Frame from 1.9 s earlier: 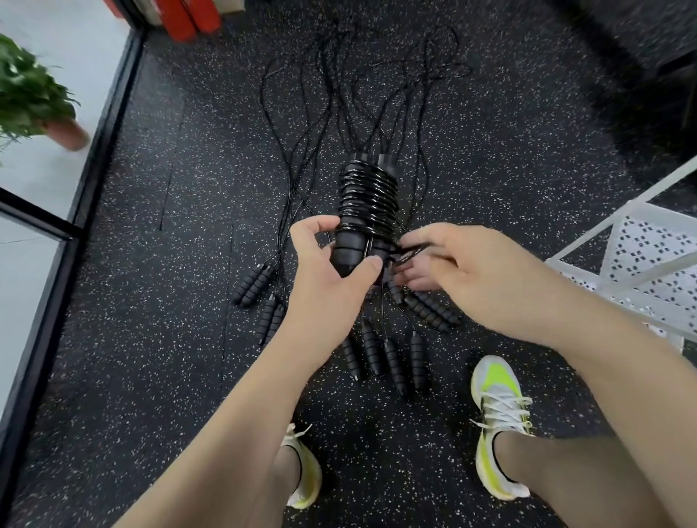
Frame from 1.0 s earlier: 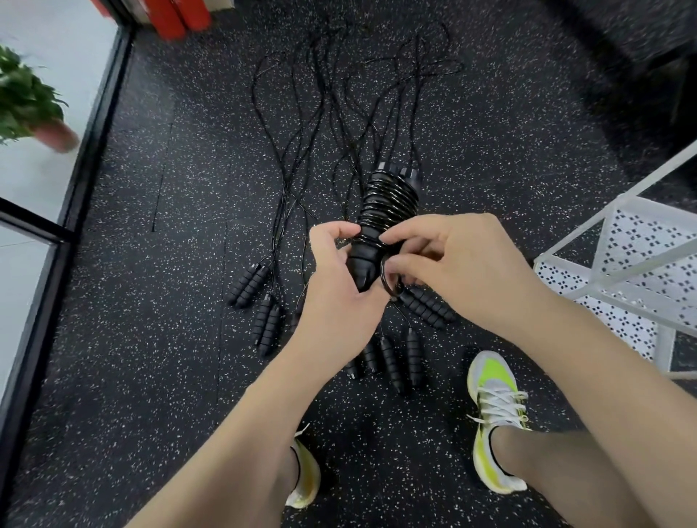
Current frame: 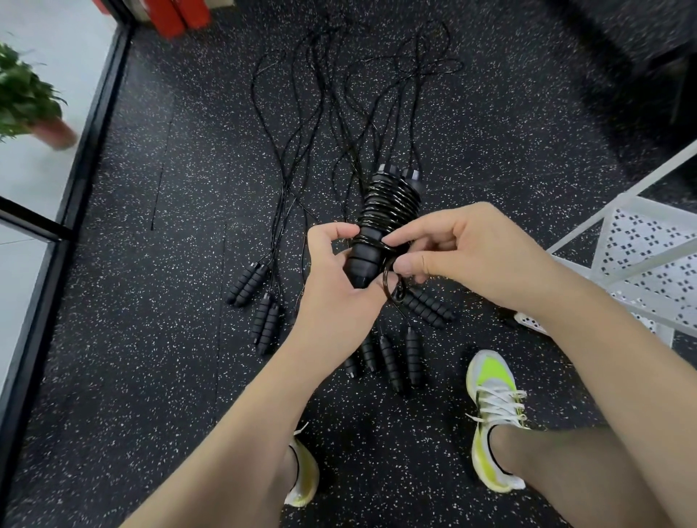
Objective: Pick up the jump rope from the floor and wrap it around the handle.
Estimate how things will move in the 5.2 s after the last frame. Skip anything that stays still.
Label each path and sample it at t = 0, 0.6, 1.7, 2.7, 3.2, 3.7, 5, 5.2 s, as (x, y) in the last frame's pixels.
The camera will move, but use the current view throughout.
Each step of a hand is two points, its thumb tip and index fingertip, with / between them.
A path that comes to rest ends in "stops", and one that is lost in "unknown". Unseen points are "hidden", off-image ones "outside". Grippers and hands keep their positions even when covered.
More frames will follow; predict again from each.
black jump rope with foam handles: (383, 225) (391, 233) (396, 230) (390, 237) (390, 242) (396, 224) (391, 238) (385, 236)
left hand: (396, 274)/(360, 233) (398, 281)/(370, 239) (375, 249)/(380, 234) (371, 255)/(373, 231) (382, 267)/(375, 234) (366, 245)/(394, 236) (379, 252)/(391, 241) (375, 247)/(385, 237)
right hand: (397, 265)/(384, 242) (393, 264)/(397, 257) (395, 254)/(409, 246) (405, 259)/(391, 255) (398, 256)/(394, 266) (418, 219)/(417, 225) (415, 211)/(430, 226) (406, 206)/(413, 219)

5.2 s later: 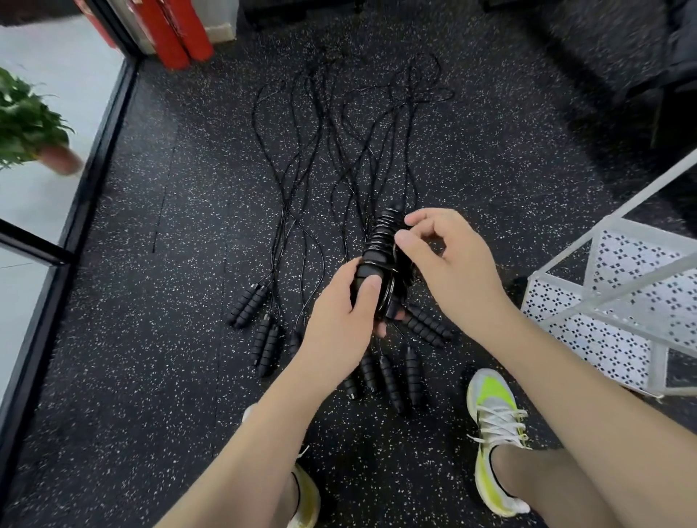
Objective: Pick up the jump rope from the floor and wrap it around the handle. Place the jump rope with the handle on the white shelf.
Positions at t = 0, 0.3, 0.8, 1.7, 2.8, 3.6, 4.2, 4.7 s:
black jump rope with foam handles: (384, 262) (391, 271) (404, 282) hidden hidden hidden hidden hidden
right hand: (404, 235)/(410, 246) (399, 243)/(402, 250) (404, 270)/(427, 233) unknown

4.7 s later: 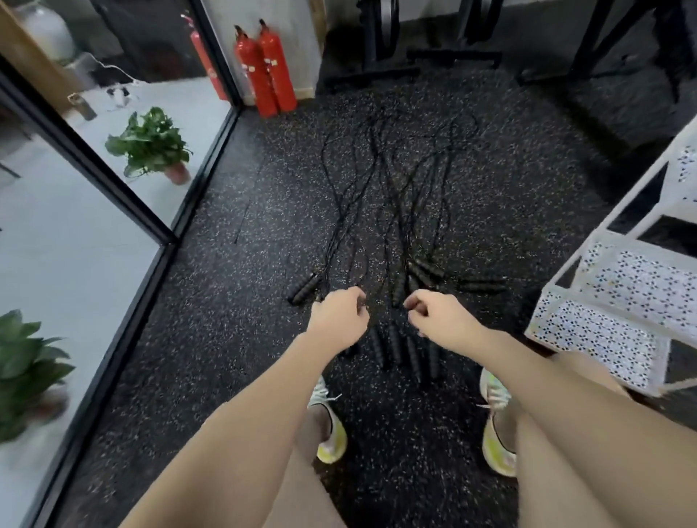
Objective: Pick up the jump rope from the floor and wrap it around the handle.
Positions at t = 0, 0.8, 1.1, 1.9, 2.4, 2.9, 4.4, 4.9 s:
black jump rope with foam handles: (387, 345) (383, 330) (385, 339) (386, 271) (401, 259) (378, 246) (345, 207) (371, 212)
left hand: (363, 309)/(364, 298) (379, 336)/(375, 337) (379, 342)/(370, 340) (395, 268)/(385, 271) (416, 266)/(417, 256) (394, 250)/(392, 233) (363, 213)/(363, 199) (387, 217)/(393, 209)
right hand: (411, 311)/(405, 308) (392, 340)/(398, 345) (392, 341)/(403, 341) (391, 273)/(391, 287) (433, 260)/(428, 238) (409, 225)/(404, 227) (390, 221)/(383, 228) (413, 179)/(397, 207)

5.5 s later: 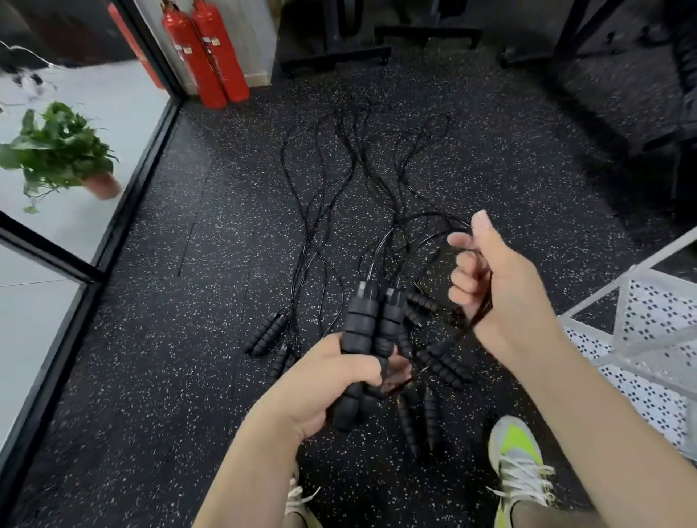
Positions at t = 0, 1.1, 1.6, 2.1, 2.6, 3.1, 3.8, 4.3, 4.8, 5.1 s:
black jump rope with foam handles: (368, 348) (352, 323) (310, 306) (336, 304) (392, 312) (423, 331) (410, 389) (406, 393) (401, 389) (395, 379)
left hand: (383, 384)/(402, 362) (387, 308)/(390, 314) (347, 278)/(334, 269) (366, 292)/(363, 273) (429, 314)/(431, 296) (419, 339)/(372, 265) (410, 408)/(393, 367) (419, 408)/(393, 368) (406, 405)/(389, 365) (401, 397)/(379, 363)
right hand: (481, 212)/(447, 241) (404, 271)/(401, 318) (362, 360)/(383, 383) (394, 328)/(369, 365) (441, 299)/(415, 358) (445, 293)/(466, 331) (408, 334)/(442, 365) (404, 336)/(433, 369) (405, 330)/(442, 369) (407, 347)/(426, 344)

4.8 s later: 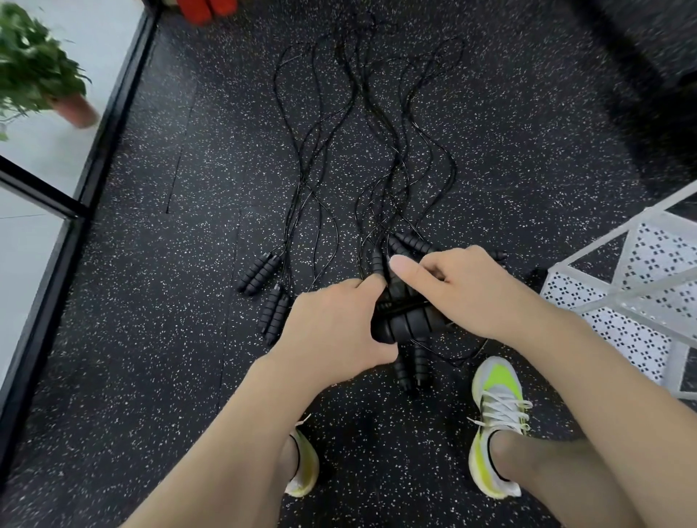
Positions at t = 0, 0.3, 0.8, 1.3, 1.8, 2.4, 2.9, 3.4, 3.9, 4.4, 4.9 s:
black jump rope with foam handles: (390, 318) (384, 307) (366, 281) (350, 277) (372, 306) (392, 304) (368, 269) (354, 279) (389, 308) (412, 321) (395, 275)
left hand: (394, 334)/(379, 295) (389, 326)/(368, 293) (378, 313)/(359, 284) (349, 296)/(328, 274) (358, 309)/(360, 284) (386, 326)/(398, 283) (375, 291)/(363, 255) (347, 296)/(334, 273) (380, 314)/(383, 276) (391, 340)/(404, 298) (401, 296)/(396, 247)
right hand: (397, 254)/(434, 299) (398, 272)/(419, 273) (423, 254)/(418, 260) (383, 300)/(388, 319) (393, 309)/(395, 300) (434, 264)/(421, 265) (391, 285)/(388, 304) (382, 306)/(370, 290) (407, 295)/(406, 292) (429, 279)/(428, 279) (423, 289)/(412, 296)

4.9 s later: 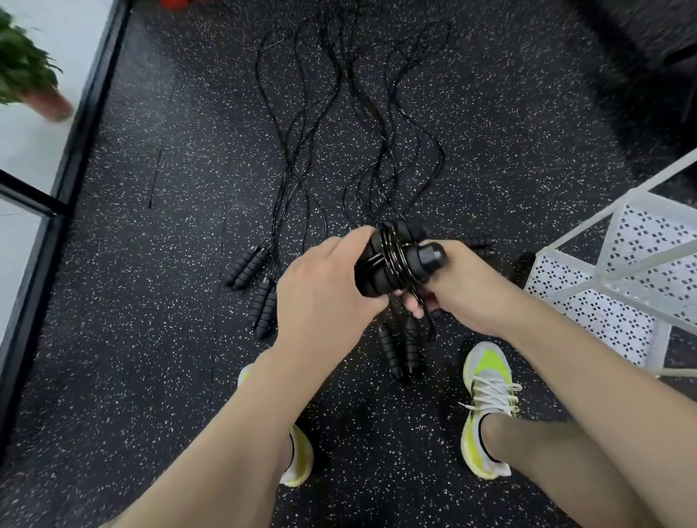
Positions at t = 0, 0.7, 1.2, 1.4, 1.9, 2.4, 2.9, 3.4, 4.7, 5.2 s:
black jump rope with foam handles: (379, 265) (343, 266) (388, 311) (394, 313) (379, 265) (350, 259) (353, 270) (377, 308) (390, 248) (379, 248)
left hand: (385, 285)/(378, 235) (333, 277)/(323, 263) (381, 322)/(387, 286) (383, 333)/(394, 289) (389, 295)/(372, 226) (352, 277)/(332, 246) (354, 294)/(330, 274) (367, 325)/(369, 286) (399, 287)/(374, 217) (374, 294)/(358, 230)
right hand: (408, 277)/(396, 284) (366, 303)/(363, 320) (406, 282)/(406, 271) (415, 272)/(412, 266) (404, 273)/(401, 290) (358, 297)/(367, 312) (383, 302)/(360, 285) (383, 317)/(384, 296) (404, 263)/(400, 286) (377, 265)/(384, 287)

